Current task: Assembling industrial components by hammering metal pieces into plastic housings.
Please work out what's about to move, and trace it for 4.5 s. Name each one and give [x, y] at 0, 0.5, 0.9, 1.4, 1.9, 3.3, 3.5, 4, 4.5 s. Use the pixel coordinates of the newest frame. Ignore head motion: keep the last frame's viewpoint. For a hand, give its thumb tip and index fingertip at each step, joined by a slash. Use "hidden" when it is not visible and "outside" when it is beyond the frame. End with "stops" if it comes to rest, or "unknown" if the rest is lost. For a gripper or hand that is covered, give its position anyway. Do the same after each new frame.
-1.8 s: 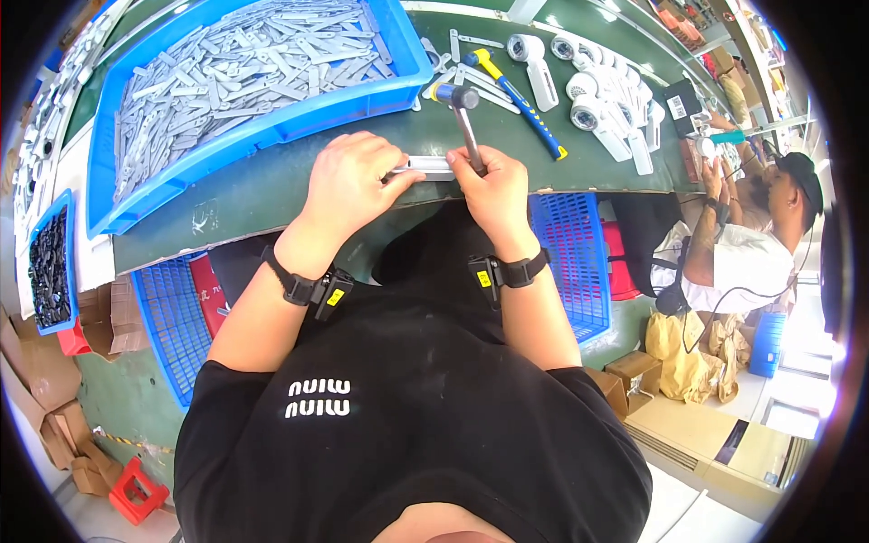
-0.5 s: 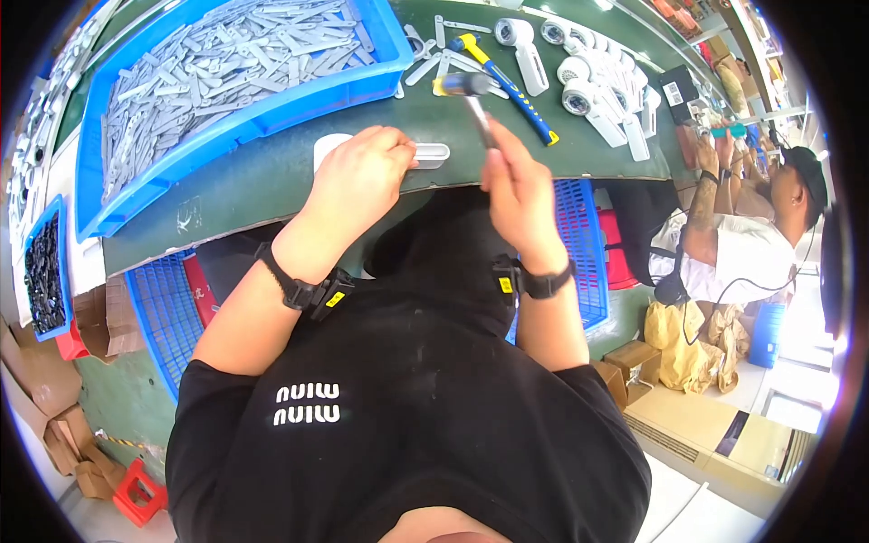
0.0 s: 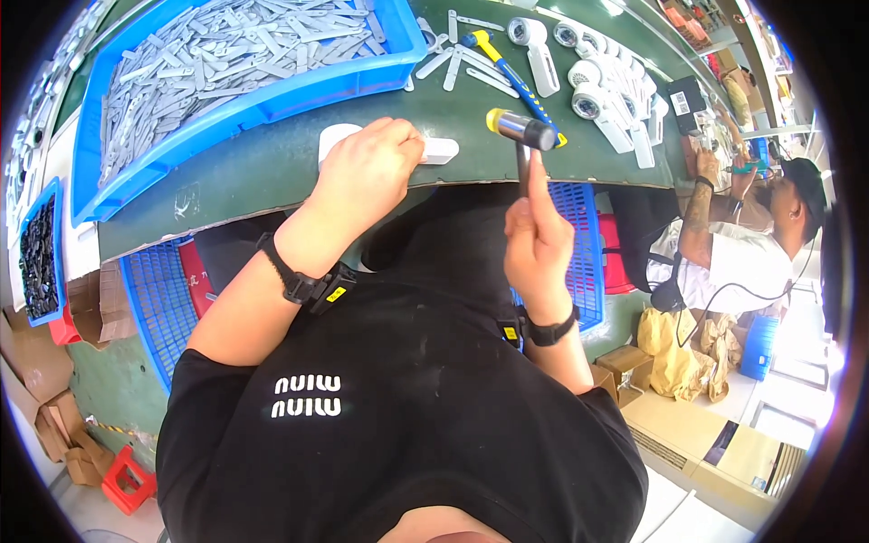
yellow and black headed mallet: [524, 160] [527, 146] [518, 162] [483, 160] [490, 146] [463, 151] [497, 149] [432, 162] [395, 174]
white plastic fan housing: [407, 151] [416, 150] [419, 156] [427, 142] [429, 145] [422, 138] stops
gray cover strip: [437, 147] [436, 146] [423, 196] [400, 138] [411, 144] [391, 144] [390, 145] [377, 149] [407, 138]
left hand: [413, 159]/[412, 153] [412, 155]/[410, 150] [401, 172]/[419, 172] [384, 153]/[388, 126] [397, 165]/[394, 151] [394, 155]/[383, 126] [394, 156]/[383, 126] [392, 155]/[372, 123] [390, 158]/[374, 118]
right hand: [505, 199]/[506, 149] [524, 193]/[532, 147] [518, 198]/[524, 155] [491, 197]/[492, 154] [502, 193]/[496, 144] [466, 193]/[461, 147] [477, 194]/[476, 147] [454, 204]/[447, 160] [428, 211]/[415, 167]

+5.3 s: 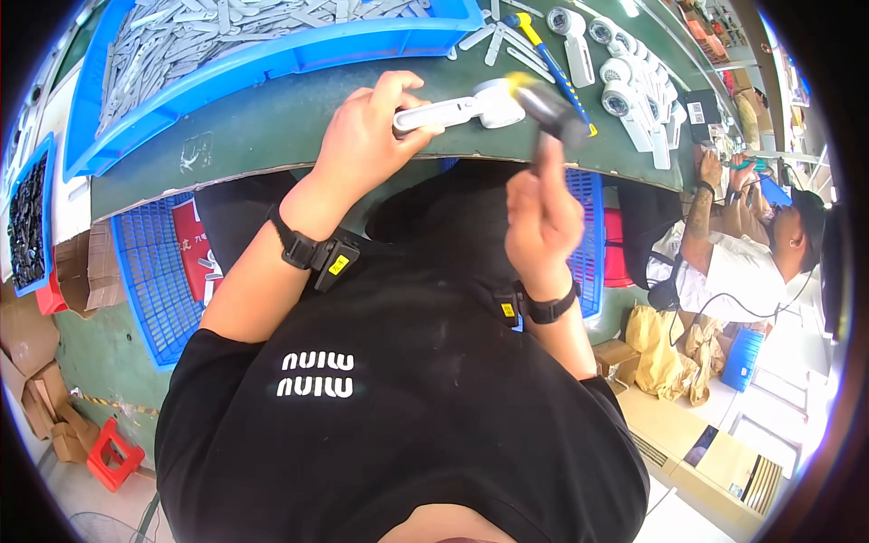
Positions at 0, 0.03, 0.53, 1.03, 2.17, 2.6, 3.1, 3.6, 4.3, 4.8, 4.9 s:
yellow and black headed mallet: [546, 141] [511, 127] [523, 122] [559, 128] [531, 85] [529, 81] [528, 79] [527, 76] [539, 90] [526, 81] [526, 77]
white plastic fan housing: [464, 110] [464, 110] [465, 112] [461, 111] [400, 108] stops
gray cover strip: hidden hidden hidden hidden hidden hidden hidden hidden outside [444, 97] [448, 93]
left hand: [431, 129]/[414, 93] [432, 129]/[413, 94] [434, 130]/[418, 110] [435, 130]/[419, 114] outside [213, 16]/[221, 7] [201, 30]/[204, 25] [210, 17]/[212, 12] outside [432, 115]/[436, 84] [424, 113]/[423, 79]
right hand: [509, 171]/[520, 127] [503, 167]/[512, 124] [507, 155]/[513, 113] [539, 168]/[547, 128] [515, 95]/[512, 104] [509, 97]/[508, 103] [507, 98]/[505, 101] [504, 100]/[500, 98] [504, 111]/[496, 96] [481, 100]/[476, 103] [483, 94]/[481, 101]

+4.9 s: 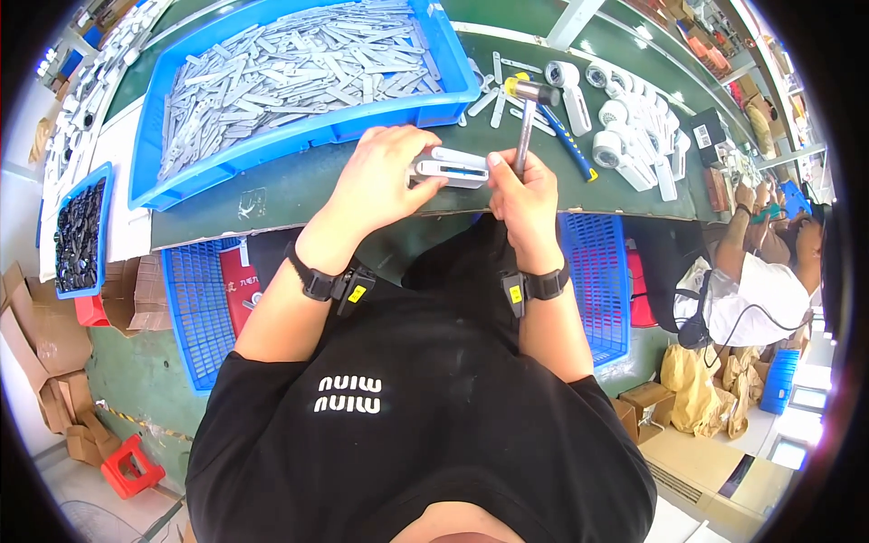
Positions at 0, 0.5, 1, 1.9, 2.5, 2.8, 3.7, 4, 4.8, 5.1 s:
yellow and black headed mallet: [524, 136] [495, 136] [482, 143] [488, 141] [508, 190] [512, 185] [496, 187] [537, 191] [498, 170] [533, 155]
white plastic fan housing: [426, 170] [430, 175] [434, 175] [444, 172] [443, 175] [443, 173] [445, 175] [442, 181] [452, 160] [457, 158]
gray cover strip: [459, 157] [454, 169] [451, 170] [461, 170] [465, 172] [466, 169] [462, 174] [475, 190] [433, 166] [443, 160]
left hand: [440, 176]/[437, 147] [439, 181]/[429, 166] [438, 181]/[425, 174] [452, 181]/[448, 171] [450, 180]/[445, 177] [451, 179]/[444, 176] [451, 183]/[445, 170] [445, 196]/[456, 177] [430, 176]/[428, 158] [433, 177]/[434, 161]
right hand: [489, 155]/[488, 162] [473, 163]/[476, 172] [471, 166]/[476, 169] [475, 165]/[478, 155] [530, 229]/[526, 189] [534, 224]/[529, 186] [514, 225]/[512, 186] [533, 228]/[541, 188] [509, 211]/[505, 171] [530, 207]/[534, 164]

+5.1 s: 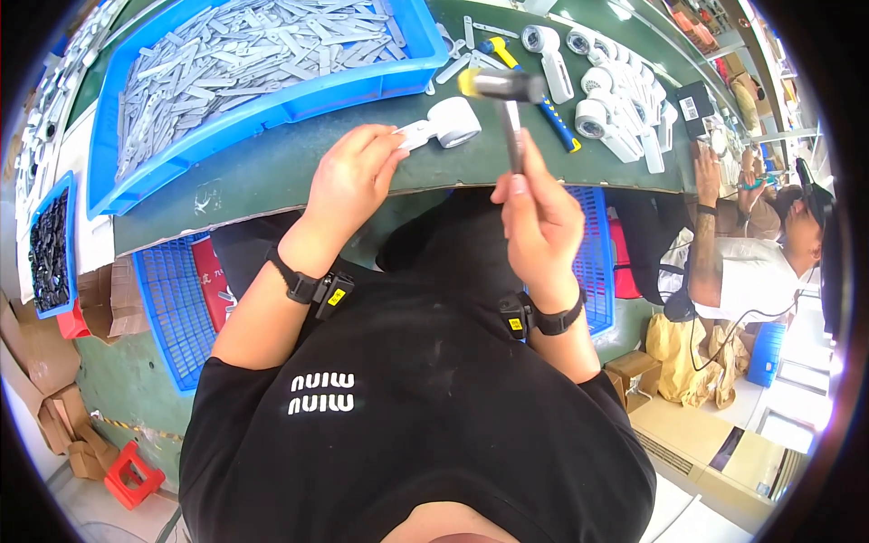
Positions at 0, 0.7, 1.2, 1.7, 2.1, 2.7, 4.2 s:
yellow and black headed mallet: [511, 125] [488, 125] [435, 154] [498, 139] [405, 164] [423, 156] hidden
white plastic fan housing: [426, 130] [427, 131] [425, 135] [426, 132] [423, 135] [425, 136] [155, 314]
gray cover strip: [410, 133] [411, 134] [385, 144] [392, 142] [400, 142] [384, 149] hidden
left hand: [399, 153]/[400, 135] [403, 152]/[401, 139] [406, 151]/[391, 127] [405, 152]/[386, 119] [400, 159]/[372, 115] [409, 157]/[376, 113] [146, 327]/[154, 318]
right hand: [508, 182]/[512, 135] [490, 182]/[495, 140] [469, 195]/[464, 153] [480, 189]/[481, 143] [433, 204]/[420, 164] [445, 202]/[437, 159] [626, 152]/[643, 145]

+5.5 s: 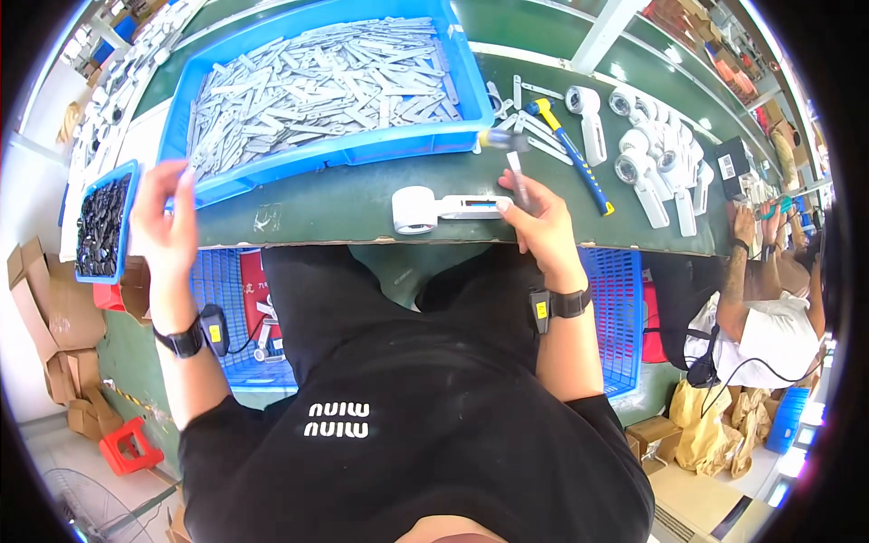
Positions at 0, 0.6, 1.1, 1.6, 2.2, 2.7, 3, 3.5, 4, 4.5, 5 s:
yellow and black headed mallet: [515, 170] [567, 174] [564, 186] [554, 160] [528, 159] [524, 167] [525, 167] [523, 167] [545, 193] [585, 217] [539, 222]
white plastic fan housing: [445, 208] [447, 207] [447, 207] [454, 204] [458, 209] [466, 208] [469, 207] [459, 200] stops
gray cover strip: hidden hidden [459, 121] [477, 188] [476, 202] [481, 201] [485, 202] [498, 199] stops
left hand: [193, 173]/[192, 165] [424, 108]/[418, 102] [467, 125]/[471, 99] [472, 209]/[463, 156] [461, 211]/[456, 177] [464, 213]/[453, 208] [465, 214]/[456, 205] [481, 214]/[480, 204] [479, 215]/[477, 213] [482, 212]/[479, 211] [476, 212]/[479, 205]
right hand: [505, 205]/[508, 178] [529, 189]/[521, 182] [517, 207]/[515, 179] [513, 190]/[505, 186] [507, 195]/[504, 200] [504, 201]/[503, 195] [505, 200]/[500, 197] [504, 197]/[499, 194] [549, 239]/[548, 195] [560, 269]/[567, 222] [549, 273]/[554, 227]

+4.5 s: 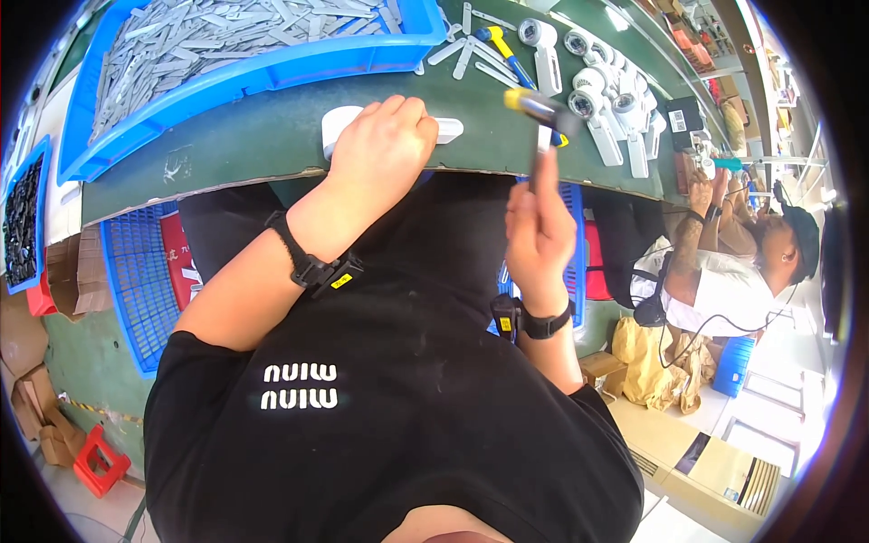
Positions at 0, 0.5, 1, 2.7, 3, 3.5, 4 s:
yellow and black headed mallet: [543, 143] [488, 148] [505, 168] [497, 118] [460, 116] [481, 118] [429, 139]
white plastic fan housing: [394, 130] [393, 130] [423, 115] stops
gray cover strip: [448, 126] [441, 127] [412, 136] [397, 117] [400, 116] [388, 122] [371, 124]
left hand: [421, 137]/[418, 135] [415, 137]/[418, 128] [389, 147]/[409, 143] [379, 130]/[386, 118] [380, 130]/[385, 119] [383, 134]/[385, 116] [386, 133]/[381, 110]
right hand: [514, 198]/[523, 147] [500, 203]/[505, 153] [502, 212]/[510, 167] [471, 177]/[478, 117] [461, 179]/[467, 125] [473, 181]/[479, 123] [455, 187]/[446, 138]

